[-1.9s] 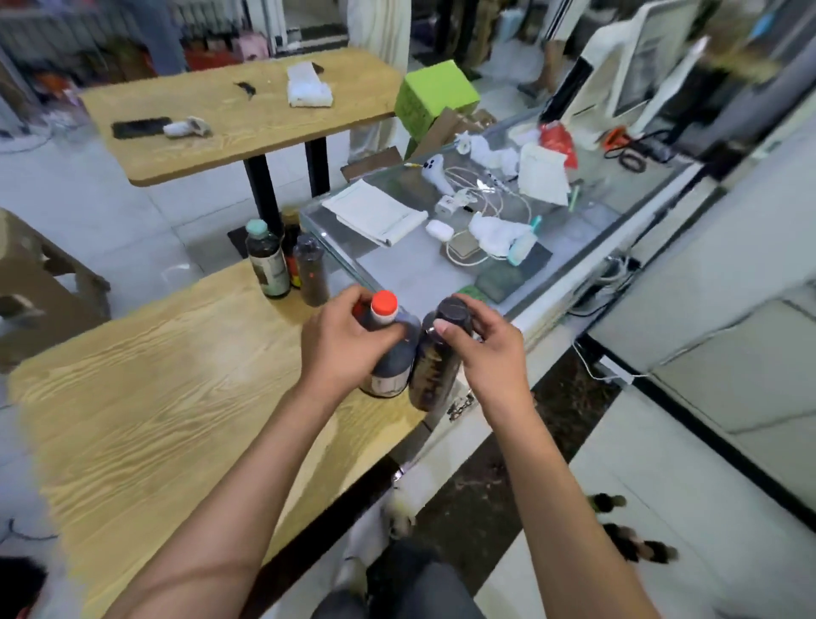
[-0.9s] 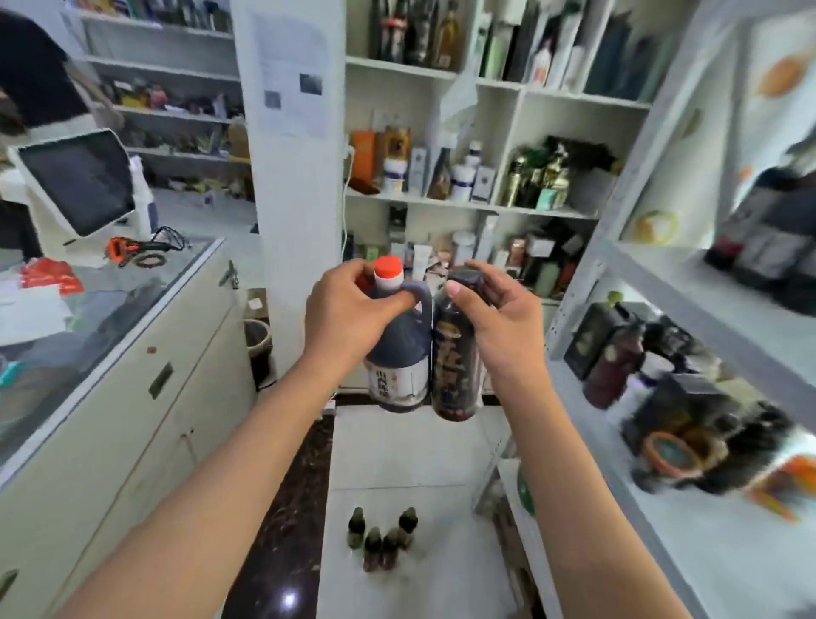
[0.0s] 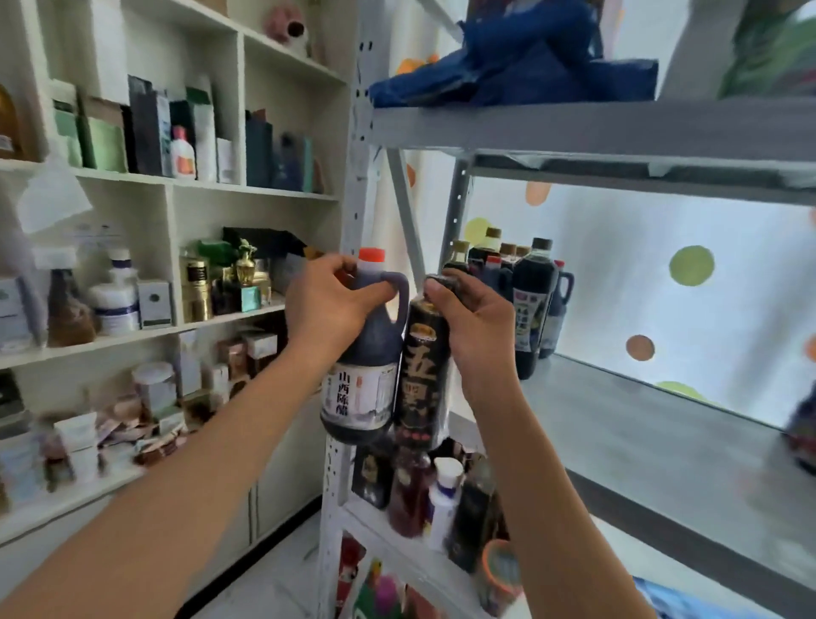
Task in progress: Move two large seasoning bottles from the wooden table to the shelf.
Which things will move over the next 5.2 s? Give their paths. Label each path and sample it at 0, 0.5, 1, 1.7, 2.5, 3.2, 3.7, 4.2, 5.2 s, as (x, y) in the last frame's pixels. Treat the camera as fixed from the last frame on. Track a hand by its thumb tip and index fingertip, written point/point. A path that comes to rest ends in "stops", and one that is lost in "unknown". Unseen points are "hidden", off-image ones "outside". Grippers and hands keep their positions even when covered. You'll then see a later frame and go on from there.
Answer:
dark vinegar jug with red cap: (363, 357) (443, 318) (450, 310) (435, 298) (427, 297) (448, 309) stops
slim black bottle with orange lettering: (425, 365) (483, 331) (487, 332) (467, 316) (464, 315) (483, 317) stops
left hand: (399, 282)/(372, 278) (462, 282)/(444, 278) (469, 327)/(437, 297) (448, 331)/(418, 311) (445, 339)/(418, 312) (428, 420)/(420, 389) outside unknown
right hand: (426, 286)/(427, 283) (481, 280)/(483, 270) (471, 335)/(503, 312) (451, 358)/(476, 341) (450, 356)/(481, 339) (465, 428)/(473, 398) outside unknown

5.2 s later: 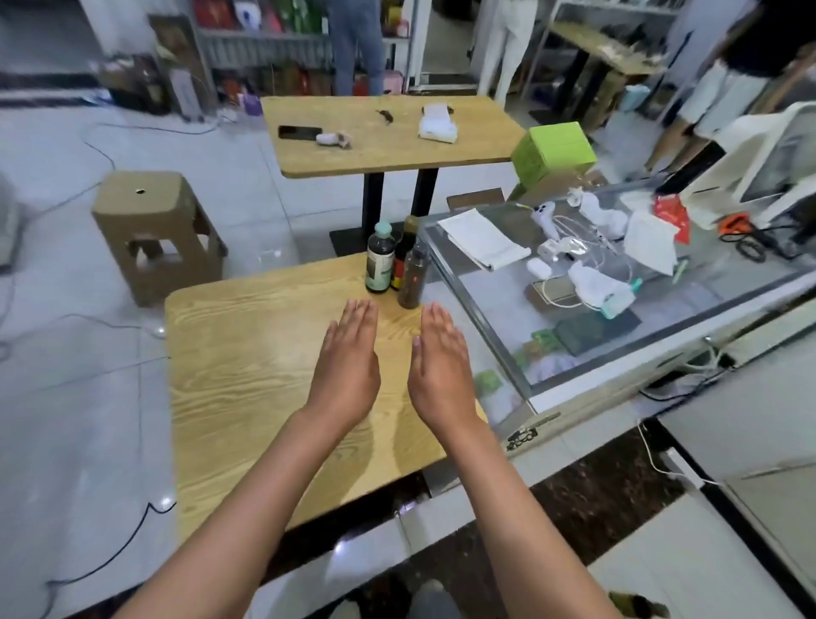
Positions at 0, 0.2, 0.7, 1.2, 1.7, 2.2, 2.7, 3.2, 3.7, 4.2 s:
soy sauce bottle with mint-green cap: (380, 259) (380, 259) (387, 242) (386, 253) (390, 268) (422, 310) (721, 457) outside hidden hidden
slim black bottle with orange lettering: (413, 276) (413, 276) (417, 261) (415, 260) (422, 265) (460, 318) (795, 501) outside hidden hidden
left hand: (361, 344)/(368, 295) (375, 299)/(368, 269) (392, 237)/(367, 215) (394, 245)/(378, 236) (396, 262)/(383, 249) (452, 279)/(445, 252) (781, 416)/(797, 384) outside unknown
right hand: (419, 335)/(428, 304) (425, 290)/(436, 273) (415, 245)/(425, 241) (407, 250)/(418, 243) (426, 254)/(433, 244) (478, 283)/(502, 267) outside unknown

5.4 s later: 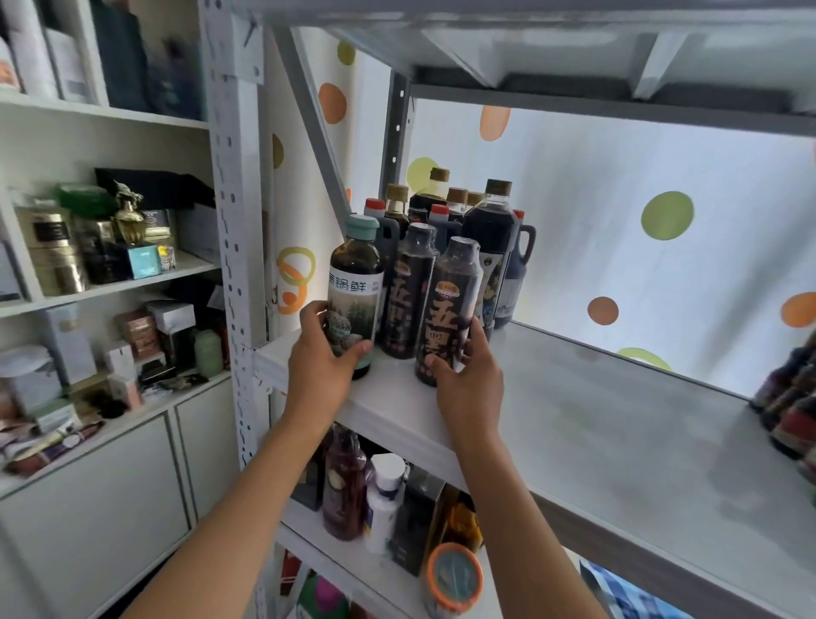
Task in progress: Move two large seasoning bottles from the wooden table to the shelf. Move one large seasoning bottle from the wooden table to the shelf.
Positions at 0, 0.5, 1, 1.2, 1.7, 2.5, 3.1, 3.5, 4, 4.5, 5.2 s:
soy sauce bottle with mint-green cap: (353, 299) (346, 294) (348, 282) (346, 294) stops
left hand: (370, 340)/(331, 301) (356, 335)/(327, 300) (359, 348)/(309, 301) (351, 368)/(301, 321) outside/(204, 559) unknown
right hand: (434, 358)/(465, 314) (437, 347)/(466, 316) (426, 353)/(453, 338) (432, 387)/(443, 363) (294, 615)/(309, 528) unknown

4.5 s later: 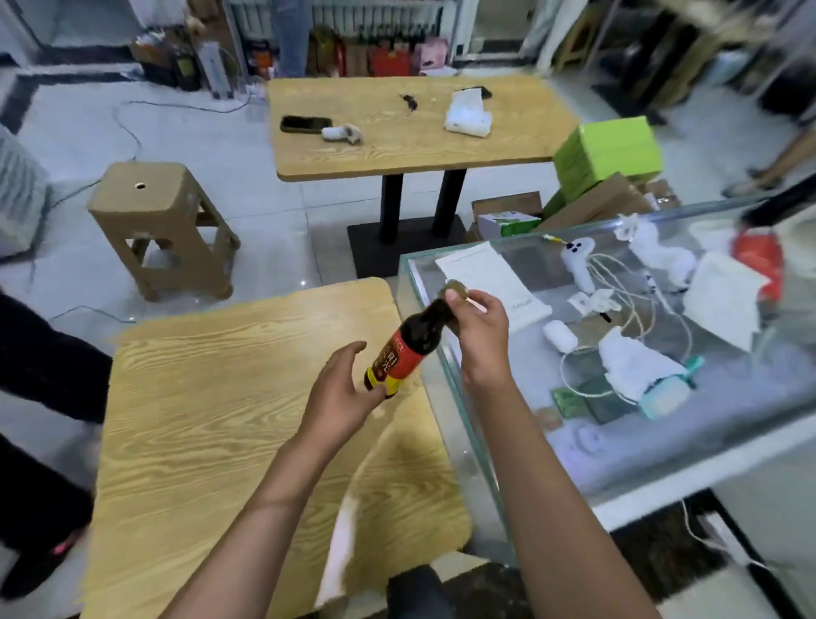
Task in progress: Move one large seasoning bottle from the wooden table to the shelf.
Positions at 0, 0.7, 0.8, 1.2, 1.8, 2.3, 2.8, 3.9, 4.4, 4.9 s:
vinegar bottle with red and yellow label: (408, 346) outside outside hidden hidden hidden hidden hidden hidden hidden
left hand: (386, 386)/(363, 341) outside outside unknown
right hand: (447, 295)/(463, 295) outside outside unknown

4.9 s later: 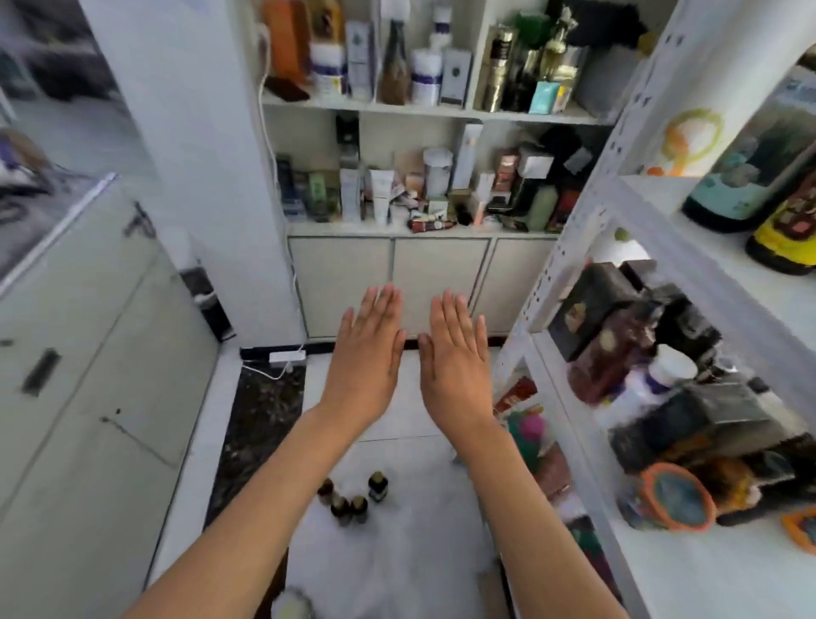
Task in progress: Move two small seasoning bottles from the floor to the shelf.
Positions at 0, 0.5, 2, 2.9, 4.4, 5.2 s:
amber sesame oil bottle with red label: (340, 509) (340, 509) (341, 507) (341, 420) outside outside
amber sesame oil bottle with red label: (360, 509) (360, 509) (355, 506) (365, 418) outside outside
left hand: (402, 328)/(395, 289) (287, 380)/(283, 356) (337, 503)/(336, 501) (346, 414)/(336, 409) unknown
right hand: (427, 332)/(440, 293) (305, 375)/(315, 351) (354, 502)/(353, 497) (362, 414)/(370, 400) unknown

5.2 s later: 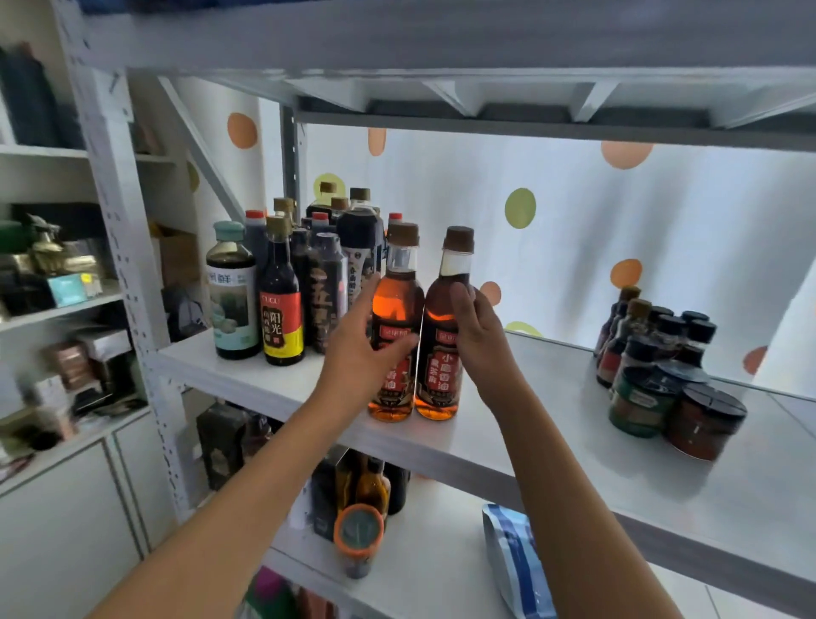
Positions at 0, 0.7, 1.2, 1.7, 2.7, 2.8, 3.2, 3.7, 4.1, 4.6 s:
amber sesame oil bottle with red label: (396, 327) (387, 304) (395, 289) (409, 272) (409, 272) (409, 272) (409, 272) (409, 272) hidden hidden
amber sesame oil bottle with red label: (445, 328) (440, 300) (434, 269) (429, 263) (430, 263) (430, 263) (430, 263) (430, 263) hidden hidden
left hand: (419, 331)/(386, 274) (402, 338)/(376, 302) (404, 323)/(376, 290) (415, 305)/(393, 281) (400, 331)/(396, 330) (399, 344)/(391, 352) (365, 402)/(369, 381) (223, 508)/(225, 463) outside outside
right hand: (451, 283)/(436, 293) (436, 344)/(450, 307) (426, 302)/(440, 281) (420, 315)/(424, 297) (425, 315)/(438, 307) (436, 324)/(449, 313) (421, 376)/(431, 376) (286, 498)/(314, 448) outside/(94, 571) outside

